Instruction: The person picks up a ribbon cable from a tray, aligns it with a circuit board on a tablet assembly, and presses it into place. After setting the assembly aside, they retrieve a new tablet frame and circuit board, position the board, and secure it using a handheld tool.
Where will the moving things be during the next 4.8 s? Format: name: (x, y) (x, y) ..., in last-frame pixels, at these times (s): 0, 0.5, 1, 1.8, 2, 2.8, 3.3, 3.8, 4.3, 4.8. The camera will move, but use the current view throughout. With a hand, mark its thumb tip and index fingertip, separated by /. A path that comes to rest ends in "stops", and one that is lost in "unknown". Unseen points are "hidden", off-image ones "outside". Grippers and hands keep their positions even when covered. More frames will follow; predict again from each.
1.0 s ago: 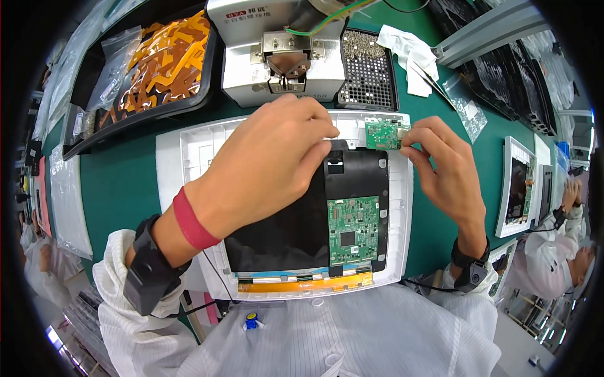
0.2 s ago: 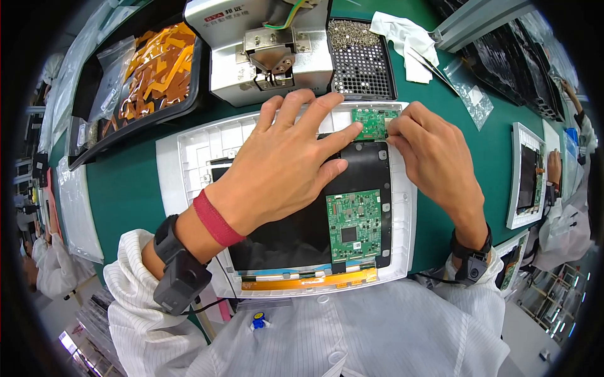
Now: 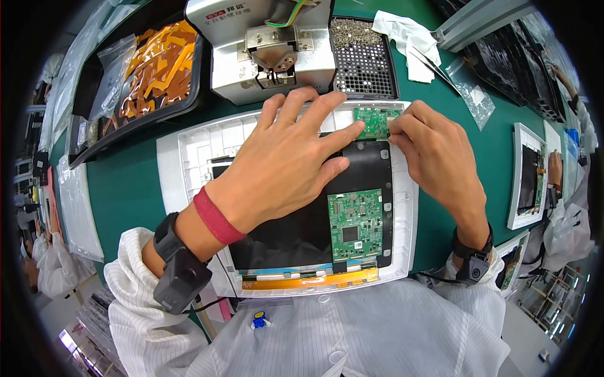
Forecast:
black and red electric screwdriver: hidden hidden hidden outside outside (511, 68) (479, 75) (460, 76) (454, 76) (451, 75)
left hand: (339, 161)/(356, 129) (336, 161)/(356, 130) (337, 161)/(357, 127) (340, 160)/(362, 128) (342, 159)/(364, 128) (341, 172)/(359, 132) (344, 179)/(361, 138) (340, 171)/(351, 136) (339, 179)/(357, 139) (339, 178)/(357, 140)
right hand: (399, 138)/(403, 134) (397, 143)/(399, 137) (397, 139)/(400, 135) outside unknown

